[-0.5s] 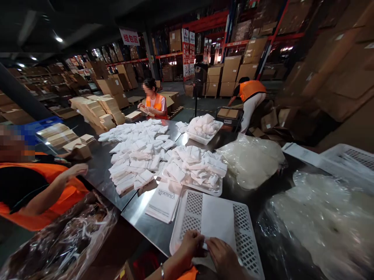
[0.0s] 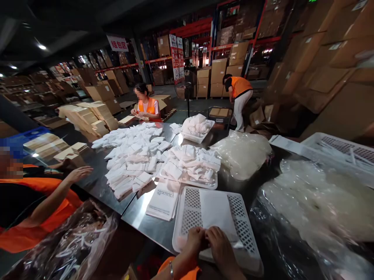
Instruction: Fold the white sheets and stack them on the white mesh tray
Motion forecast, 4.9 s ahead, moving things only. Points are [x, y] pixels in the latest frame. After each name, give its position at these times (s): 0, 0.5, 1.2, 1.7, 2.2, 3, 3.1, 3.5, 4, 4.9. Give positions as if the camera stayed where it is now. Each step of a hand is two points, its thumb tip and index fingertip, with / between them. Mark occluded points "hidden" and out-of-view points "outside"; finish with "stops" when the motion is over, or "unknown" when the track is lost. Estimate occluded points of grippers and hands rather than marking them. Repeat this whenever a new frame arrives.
white printed paper sleeve: [217, 215] [219, 219] [219, 221] [216, 224] [218, 223] [210, 207] [213, 200] [212, 210] [218, 212] [215, 212]
thin white backing strip: hidden [248, 238] [263, 267] hidden hidden hidden hidden hidden hidden hidden
right hand: [212, 234]/[206, 237] [238, 251]/[233, 255] outside unknown

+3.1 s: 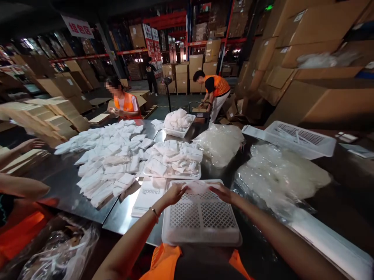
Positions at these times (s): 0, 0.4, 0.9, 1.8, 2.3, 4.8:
white printed paper sleeve: [198, 188] [198, 198] [203, 198] [201, 199] [200, 202] [154, 169]
white printed paper sleeve: [148, 198] [148, 198] [148, 198] [148, 198] [148, 198] [150, 188]
left hand: [188, 186]/[189, 191] [188, 211]/[194, 203] [189, 203]/[191, 204] [185, 193]/[187, 201] [183, 196]/[185, 200] [144, 194]/[147, 194]
right hand: [208, 187]/[201, 187] [209, 206]/[202, 203] [215, 203]/[213, 203] [214, 196]/[214, 196] [212, 197]/[212, 197] unknown

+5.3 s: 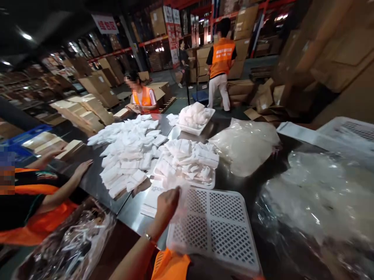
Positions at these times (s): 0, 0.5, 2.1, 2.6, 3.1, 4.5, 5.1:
white printed paper sleeve: [176, 196] [196, 212] [209, 197] [211, 208] [209, 209] [207, 219] [209, 212]
left hand: [175, 193]/[179, 190] [195, 228]/[198, 225] [214, 234]/[214, 229] [198, 226]/[195, 215] [197, 226]/[194, 216] [187, 216]/[202, 213] [201, 221]/[210, 215]

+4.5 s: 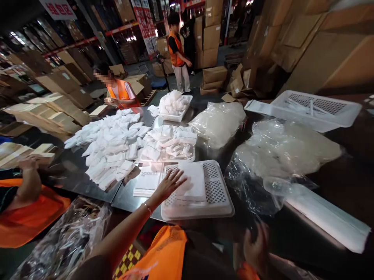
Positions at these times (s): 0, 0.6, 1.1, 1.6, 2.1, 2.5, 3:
left hand: [174, 184]/[186, 179] [187, 187]/[194, 180] [179, 179]/[183, 189] [183, 183]/[182, 182] [179, 183]/[184, 193] [179, 183]/[182, 191] [181, 183]/[181, 184]
right hand: [237, 218]/[242, 208] [202, 184]/[193, 184] [208, 181]/[205, 185] [205, 176]/[206, 182] [207, 180]/[209, 188] [205, 181]/[209, 187] [205, 178]/[209, 186]

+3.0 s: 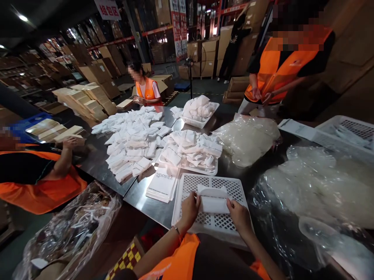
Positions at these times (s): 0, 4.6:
left hand: [198, 197]/[197, 198] [205, 162]/[204, 164]

